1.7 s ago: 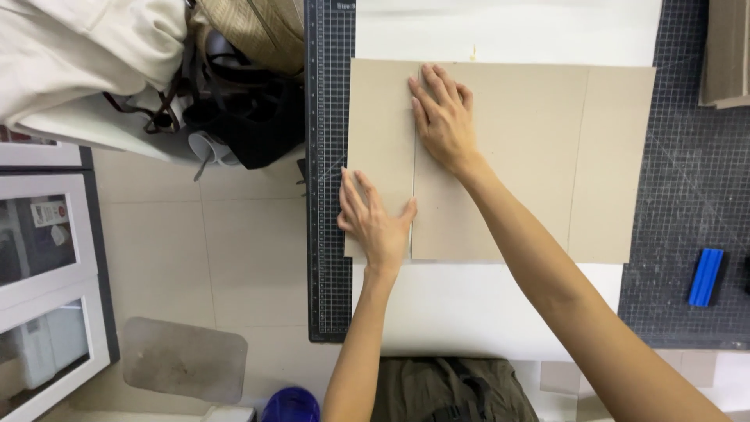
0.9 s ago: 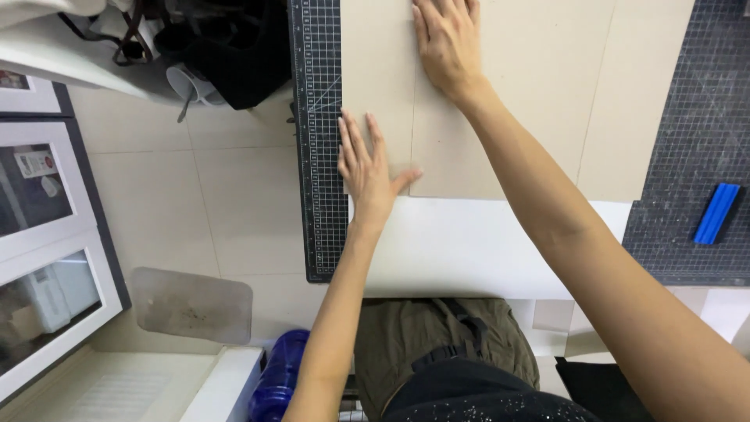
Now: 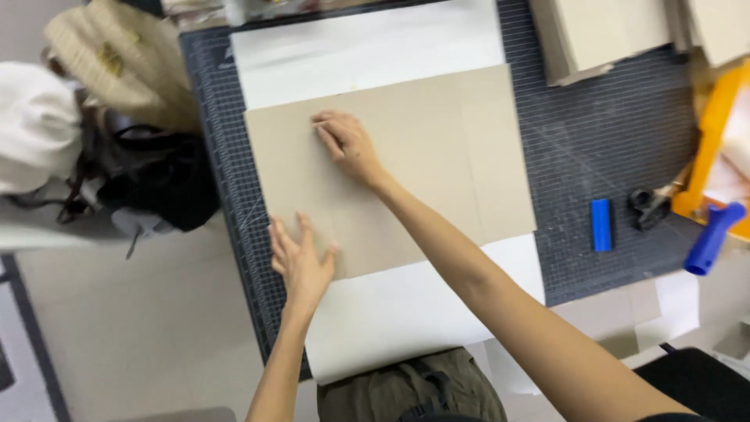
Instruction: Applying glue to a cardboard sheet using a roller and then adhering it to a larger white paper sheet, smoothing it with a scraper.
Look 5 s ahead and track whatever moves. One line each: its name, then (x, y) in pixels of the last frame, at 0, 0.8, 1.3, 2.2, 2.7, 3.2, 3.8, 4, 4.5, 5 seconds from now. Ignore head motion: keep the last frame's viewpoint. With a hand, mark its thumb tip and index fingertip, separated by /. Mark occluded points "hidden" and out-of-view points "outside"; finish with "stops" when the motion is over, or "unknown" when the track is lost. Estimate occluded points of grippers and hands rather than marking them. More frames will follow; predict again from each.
dark gray cloth: hidden hidden hidden outside outside (693, 170) (425, 95) (454, 87) (601, 106) (611, 129)
left hand: (337, 250)/(301, 212) (315, 117)/(276, 110) (361, 165)/(326, 138) (460, 170)/(424, 136) (424, 172)/(401, 144) (391, 168)/(356, 151) (360, 167)/(303, 148) (359, 169)/(303, 150) (328, 187)/(301, 169) (305, 291)/(256, 302)
right hand: (319, 129)/(312, 124) (466, 84)/(506, 70) (474, 186)/(506, 170) outside outside unknown

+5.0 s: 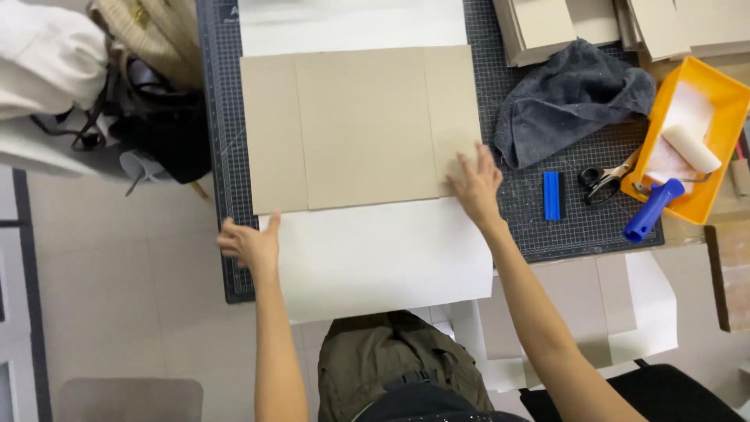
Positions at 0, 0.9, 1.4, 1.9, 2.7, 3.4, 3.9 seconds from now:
white paper sheet with glued cardboard panels: (366, 135) (341, 198) (334, 197) (337, 185) (252, 148) (328, 167) (334, 162)
left hand: (277, 218)/(232, 220) (275, 365)/(265, 356) (236, 290)/(226, 302) (236, 269)/(235, 256) (120, 196)/(105, 177) (344, 310)/(342, 279) (306, 224)/(273, 199)
right hand: (444, 177)/(453, 156) (434, 190)/(441, 178) (521, 187)/(529, 178) (462, 183)/(471, 181) (357, 154)/(357, 139) (531, 219)/(528, 225) (534, 192)/(569, 190)

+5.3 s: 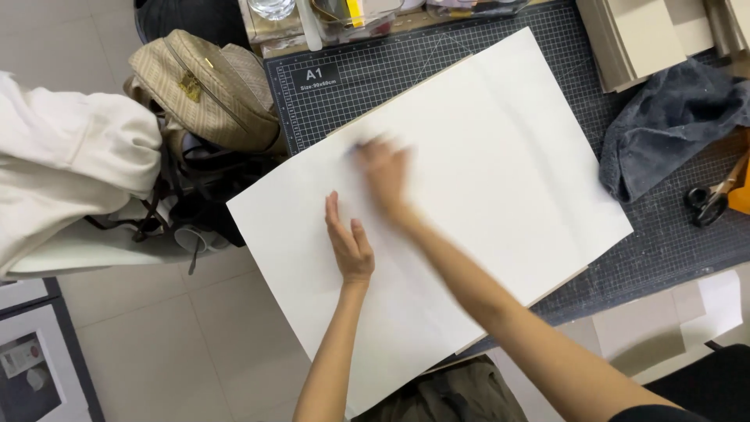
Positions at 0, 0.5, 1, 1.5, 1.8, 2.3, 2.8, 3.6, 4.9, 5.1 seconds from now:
blue scraper: (361, 152) (322, 142) (369, 110) (492, 141) (396, 254) (453, 270) (566, 255) (479, 325) (482, 28) (497, 106)
left hand: (354, 219)/(331, 196) (362, 223)/(333, 199) (361, 224)/(335, 199) (381, 232)/(351, 197) (383, 225)/(369, 194) (401, 237)/(379, 199) (402, 238)/(381, 201) (402, 237)/(383, 199) (497, 168)/(479, 143) (493, 169)/(476, 144)
right hand: (375, 143)/(379, 123) (328, 147)/(321, 126) (376, 126)/(369, 112) (467, 153)/(473, 139) (401, 249)/(395, 236) (450, 273)/(445, 259) (534, 254)/(542, 239) (465, 316)/(468, 302) (464, 46)/(470, 21) (480, 102)/(481, 78)

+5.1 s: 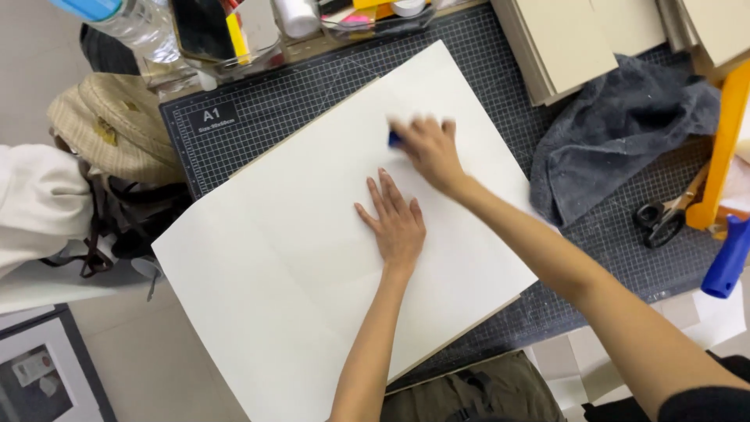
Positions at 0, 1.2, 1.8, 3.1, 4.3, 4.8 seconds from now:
blue scraper: (400, 137) (536, 289) (316, 261) (329, 352) (352, 301) (330, 311)
left hand: (411, 199)/(385, 176) (408, 196)/(387, 175) (315, 267)/(303, 254) (336, 349)/(307, 347) (309, 327)/(293, 315) (304, 330)/(290, 319)
right hand: (395, 127)/(390, 103) (526, 291)/(535, 269) (368, 289)/(355, 270) (366, 294)/(361, 262) (357, 305)/(347, 308) (344, 310)/(330, 315)

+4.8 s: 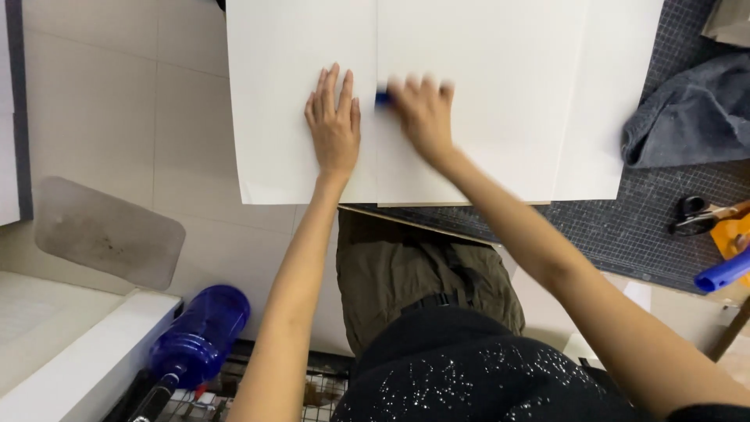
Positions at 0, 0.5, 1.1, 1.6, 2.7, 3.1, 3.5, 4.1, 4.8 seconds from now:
blue scraper: (389, 98) (381, 146) (387, 66) outside outside (499, 41) (517, 96) (498, 66) (480, 139)
left hand: (354, 98)/(351, 73) (344, 84)/(340, 56) outside outside outside outside outside outside outside
right hand: (400, 109)/(389, 101) (390, 138)/(382, 125) (393, 56)/(387, 46) outside outside (512, 36)/(505, 30) (520, 83)/(522, 74) (501, 63)/(500, 52) (472, 148)/(484, 143)

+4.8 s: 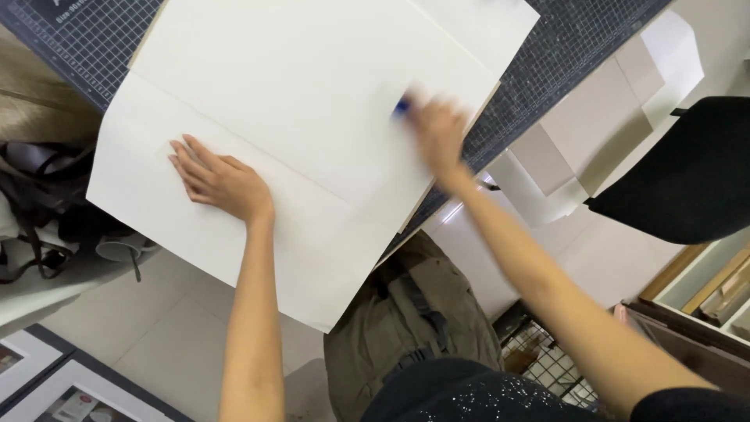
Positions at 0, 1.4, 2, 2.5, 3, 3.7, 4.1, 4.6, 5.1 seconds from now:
white paper sheet with glued cardboard panels: (311, 111) (311, 111) (311, 111) (311, 111) (311, 111) (311, 111) (311, 111) (311, 111) (330, 93)
blue scraper: (405, 107) (438, 86) (379, 168) (426, 118) (471, 68) (262, 87) (148, 96) outside outside
left hand: (216, 160)/(188, 138) (214, 160)/(185, 140) (215, 161)/(186, 140) (217, 160)/(188, 140) (214, 160)/(184, 138) (209, 159)/(176, 134) (212, 159)/(180, 135) (173, 94)/(154, 70) (210, 19)/(176, 2)
right hand: (410, 118)/(412, 105) (427, 95)/(444, 79) (381, 172)/(384, 152) (412, 135)/(419, 119) (454, 85)/(467, 70) (267, 102)/(252, 75) (163, 100)/(137, 76) outside outside

